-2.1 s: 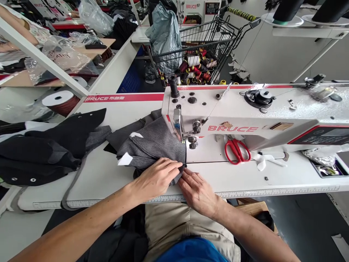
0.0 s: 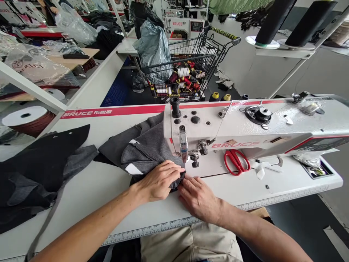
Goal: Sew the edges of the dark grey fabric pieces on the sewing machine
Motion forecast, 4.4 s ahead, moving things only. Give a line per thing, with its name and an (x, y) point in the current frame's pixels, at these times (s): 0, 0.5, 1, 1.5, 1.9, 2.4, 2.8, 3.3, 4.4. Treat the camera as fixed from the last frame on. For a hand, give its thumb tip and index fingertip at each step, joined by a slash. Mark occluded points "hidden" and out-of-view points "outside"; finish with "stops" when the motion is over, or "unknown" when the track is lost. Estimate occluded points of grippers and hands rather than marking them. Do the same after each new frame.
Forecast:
dark grey fabric piece with white labels: (143, 148) (143, 151) (144, 156) (143, 156) (144, 156) (143, 158) (142, 165) (141, 165) (142, 157)
left hand: (168, 181)/(184, 177) (165, 169)/(176, 164) (170, 176)/(182, 171) (169, 182)/(182, 177) (167, 183)/(182, 176) (168, 181)/(180, 177) (175, 178)/(180, 176) (177, 178)/(184, 177) (177, 179)/(182, 179)

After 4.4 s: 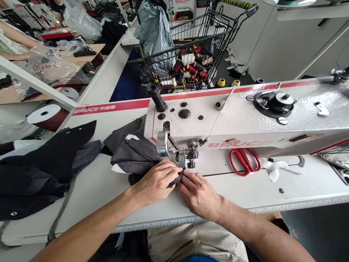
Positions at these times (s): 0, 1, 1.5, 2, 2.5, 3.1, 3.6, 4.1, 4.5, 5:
dark grey fabric piece with white labels: (137, 154) (141, 139) (139, 138) (139, 138) (139, 136) (138, 137) (138, 138) (131, 136) (131, 138) (129, 164)
left hand: (174, 178)/(180, 179) (175, 171)/(181, 169) (172, 166)/(182, 164) (176, 169)/(182, 166) (174, 166)/(182, 161) (175, 166)/(182, 161) (176, 165)/(180, 165) (146, 150)/(153, 148) (157, 161)/(157, 155) (165, 181)/(164, 184)
right hand: (181, 193)/(176, 185) (184, 189)/(173, 177) (181, 188)/(173, 174) (187, 168)/(182, 163) (187, 169)/(180, 160) (188, 169)/(181, 160) (188, 168)/(181, 159) (169, 179)/(164, 167) (158, 171)/(161, 163) (174, 210)/(170, 201)

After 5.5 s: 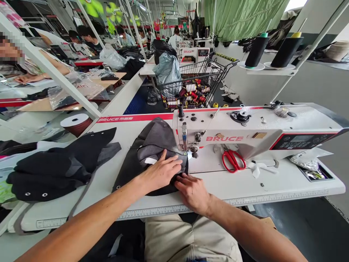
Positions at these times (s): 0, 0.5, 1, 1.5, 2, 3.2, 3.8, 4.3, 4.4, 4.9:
left hand: (173, 170)/(180, 171) (180, 174)/(184, 176) (180, 175)/(183, 176) (181, 170)/(183, 170) (178, 171)/(179, 172) (182, 162)/(183, 162) (182, 166)/(185, 167) stops
right hand: (181, 188)/(176, 186) (181, 190)/(179, 192) (182, 188)/(180, 190) (183, 184)/(179, 184) (182, 184)/(182, 184) (185, 181)/(183, 181) (184, 182)/(184, 183) stops

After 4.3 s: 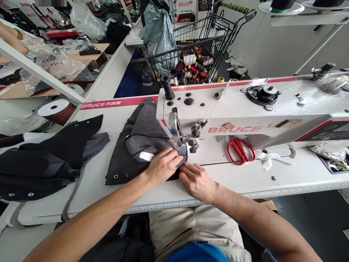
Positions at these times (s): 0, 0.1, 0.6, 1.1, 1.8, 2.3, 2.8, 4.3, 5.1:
left hand: (178, 160)/(181, 161) (178, 161)/(181, 161) (181, 162)/(183, 162) (180, 161)/(184, 162) (178, 155)/(181, 157) (180, 151)/(185, 150) (182, 147)/(183, 147) (178, 158)/(182, 153) (175, 155)/(180, 153)
right hand: (182, 178)/(183, 180) (182, 178)/(183, 180) (181, 178)/(183, 180) (181, 178)/(181, 181) (182, 170)/(179, 174) (183, 170)/(177, 166) (184, 170)/(180, 168) unknown

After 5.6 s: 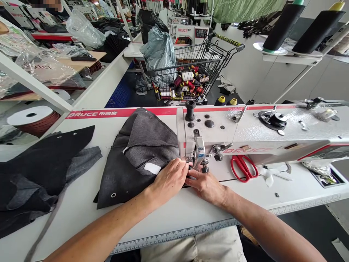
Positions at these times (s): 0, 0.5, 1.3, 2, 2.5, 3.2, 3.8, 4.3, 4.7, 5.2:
dark grey fabric piece with white labels: (140, 156) (140, 156) (141, 156) (141, 157) (141, 156) (140, 156) (144, 158) (128, 217) (133, 198) (136, 190)
left hand: (184, 172)/(187, 168) (182, 173)/(186, 170) (182, 172)/(186, 168) (182, 172)/(186, 166) (182, 172)/(186, 168) (183, 172)/(188, 168) (130, 181)/(132, 170) (132, 256)/(125, 260) (183, 217)/(193, 196) (169, 199)/(179, 190)
right hand: (191, 181)/(180, 183) (192, 181)/(181, 184) (191, 181)/(180, 183) (190, 182)/(182, 182) (190, 181)/(185, 184) (190, 179)/(181, 179) (175, 187)/(173, 182) (186, 224)/(184, 223) (183, 217)/(182, 214) (184, 220)/(186, 212)

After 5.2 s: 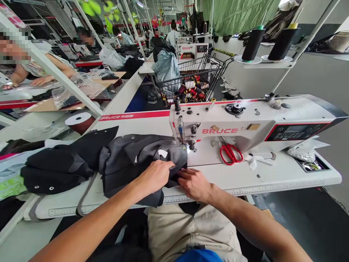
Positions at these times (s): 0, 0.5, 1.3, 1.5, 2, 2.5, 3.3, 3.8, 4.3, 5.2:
dark grey fabric piece with white labels: (144, 162) (144, 160) (143, 159) (141, 156) (142, 153) (141, 154) (144, 156) (145, 154) (146, 153) (145, 150)
left hand: (166, 169)/(174, 166) (175, 169)/(177, 172) (180, 168)/(185, 167) (179, 164)/(185, 163) (180, 157)/(182, 159) (172, 162)/(179, 154) (173, 161)/(179, 159) (180, 169)/(182, 171) (182, 168)/(183, 171) (182, 159)/(183, 160)
right hand: (177, 187)/(179, 183) (182, 183)/(183, 184) (180, 182)/(180, 183) (180, 179)/(180, 180) (181, 170)/(178, 174) (179, 172)/(176, 170) (181, 183)/(178, 181) (183, 185)/(182, 184) (184, 184)/(182, 184) (184, 177)/(177, 170)

